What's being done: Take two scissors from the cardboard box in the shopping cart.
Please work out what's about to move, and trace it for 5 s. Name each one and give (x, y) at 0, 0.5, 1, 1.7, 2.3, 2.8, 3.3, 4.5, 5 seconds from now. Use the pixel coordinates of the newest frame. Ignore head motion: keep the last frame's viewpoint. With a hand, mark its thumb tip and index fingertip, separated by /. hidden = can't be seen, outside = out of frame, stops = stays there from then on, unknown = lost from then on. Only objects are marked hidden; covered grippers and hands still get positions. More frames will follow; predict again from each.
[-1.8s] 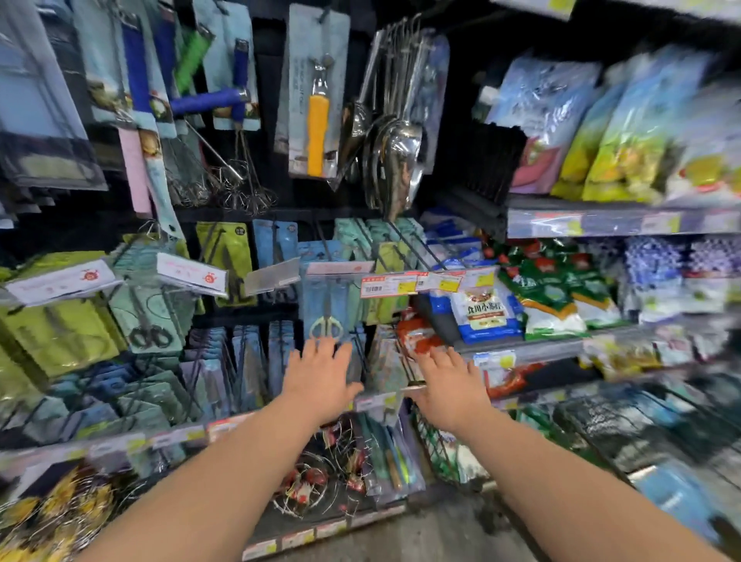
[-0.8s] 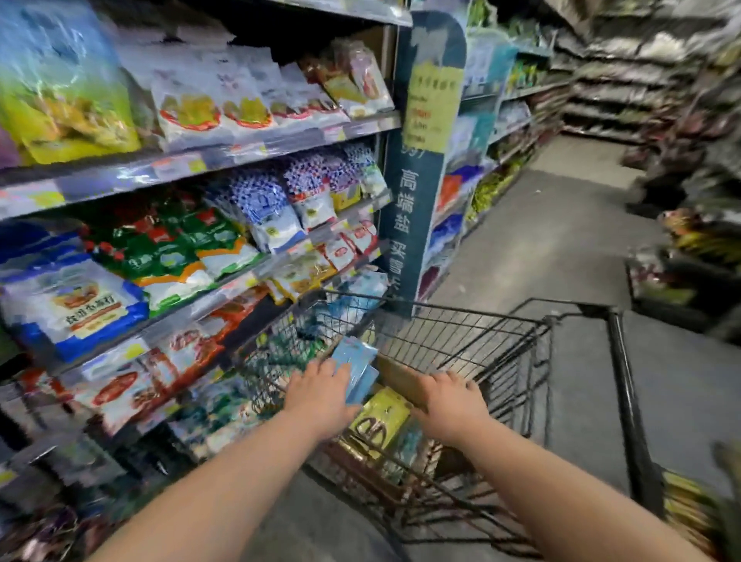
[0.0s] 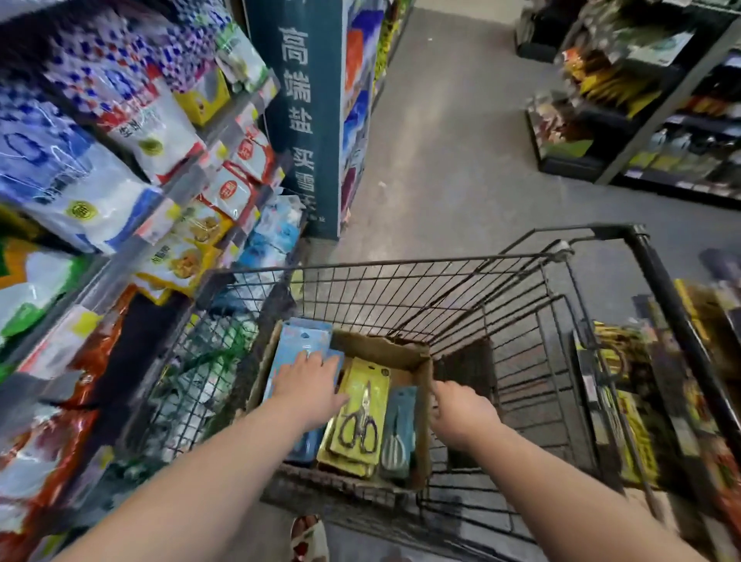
blue pack of pale-handled scissors: (398, 431) (398, 431) (398, 431) (396, 435) (406, 417) (364, 409) (345, 412) (335, 387) (309, 357)
blue pack of pale-handled scissors: hidden hidden hidden hidden hidden (394, 409) (391, 403) (397, 377) (373, 338)
left hand: (352, 389)/(334, 352) (366, 400)/(360, 382) (370, 397)/(364, 385) (367, 402)/(365, 389) (381, 398)/(372, 384) (359, 394)/(363, 390) (340, 395)/(345, 388) (334, 371)/(337, 369) (298, 342)/(303, 335)
right hand: (423, 406)/(425, 387) (407, 418)/(408, 408) (395, 415)/(405, 404) (404, 399)/(407, 381) (418, 373)/(415, 368) (398, 360)/(395, 361) (379, 402)/(392, 398) (415, 371)/(405, 373) (389, 329)/(384, 325)

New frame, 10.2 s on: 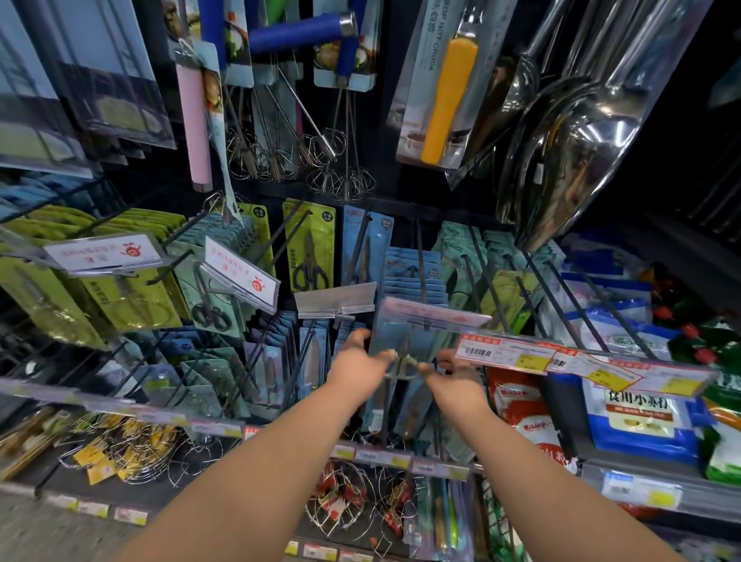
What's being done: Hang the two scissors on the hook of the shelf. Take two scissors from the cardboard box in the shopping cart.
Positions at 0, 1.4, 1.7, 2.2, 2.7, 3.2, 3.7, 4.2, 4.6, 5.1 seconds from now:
left hand: (391, 347)/(368, 330) outside unknown
right hand: (418, 363)/(435, 363) outside unknown

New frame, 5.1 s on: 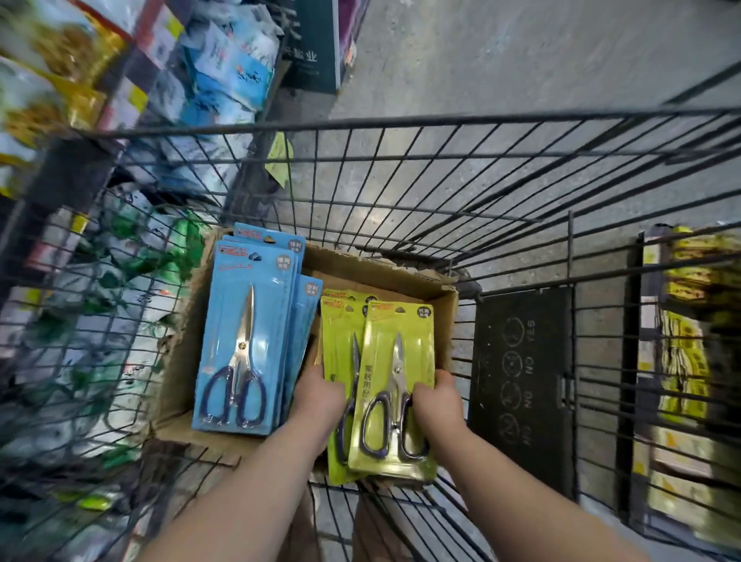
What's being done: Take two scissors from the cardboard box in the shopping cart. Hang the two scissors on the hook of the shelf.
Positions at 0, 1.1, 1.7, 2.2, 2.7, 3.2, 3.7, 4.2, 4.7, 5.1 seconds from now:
yellow-green pack of dark-handled scissors: (395, 388) outside hidden hidden hidden hidden hidden hidden hidden hidden

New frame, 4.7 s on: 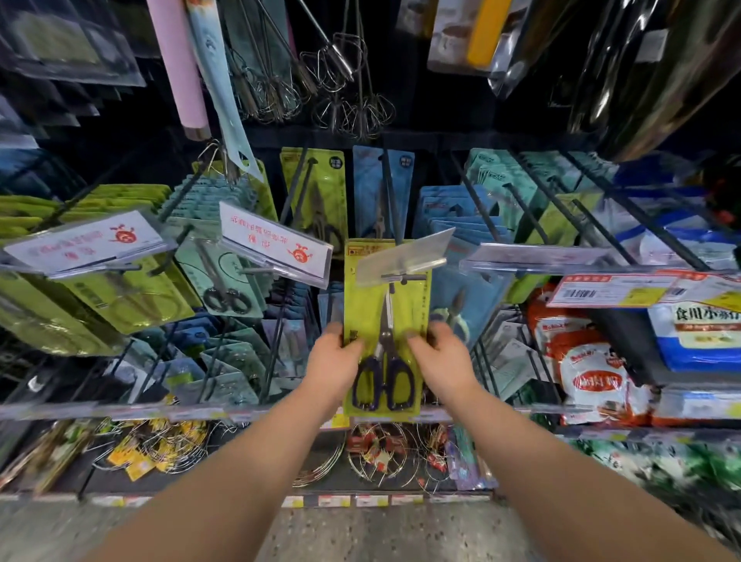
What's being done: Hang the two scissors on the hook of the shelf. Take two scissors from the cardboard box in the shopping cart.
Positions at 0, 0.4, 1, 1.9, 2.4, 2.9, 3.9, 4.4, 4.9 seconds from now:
yellow-green pack of dark-handled scissors: (386, 334) (383, 309) (384, 285) stops
left hand: (363, 339)/(367, 332) (359, 320)/(359, 319) (443, 411)/(430, 333) outside outside outside outside outside outside
right hand: (407, 331)/(412, 337) (404, 319)/(417, 312) (494, 433)/(522, 377) unknown

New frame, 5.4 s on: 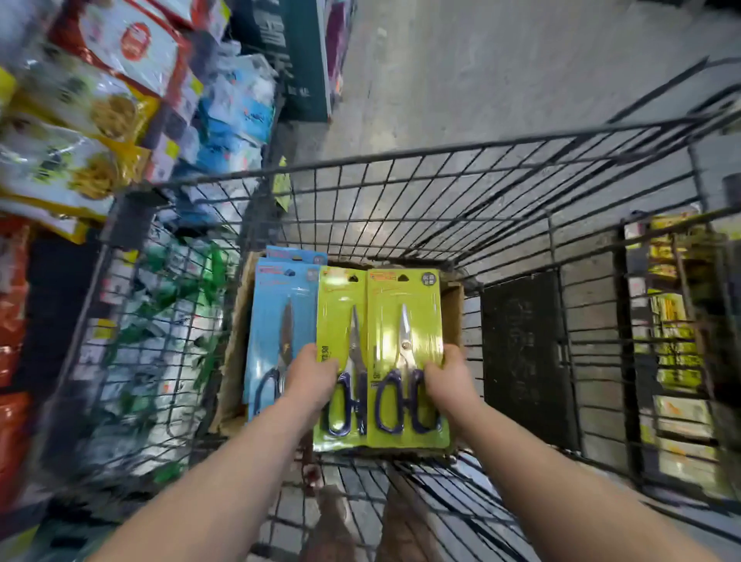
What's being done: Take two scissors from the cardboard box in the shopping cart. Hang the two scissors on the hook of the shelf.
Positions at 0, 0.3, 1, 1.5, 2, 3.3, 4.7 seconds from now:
yellow-green pack of dark-handled scissors: (406, 357) (389, 357) outside hidden hidden hidden hidden
yellow-green pack of dark-handled scissors: (342, 357) (288, 342) outside hidden hidden hidden hidden
left hand: (333, 360)/(337, 357) (270, 355)/(279, 352) outside unknown
right hand: (430, 362)/(430, 352) (425, 348)/(421, 330) outside/(224, 531) unknown

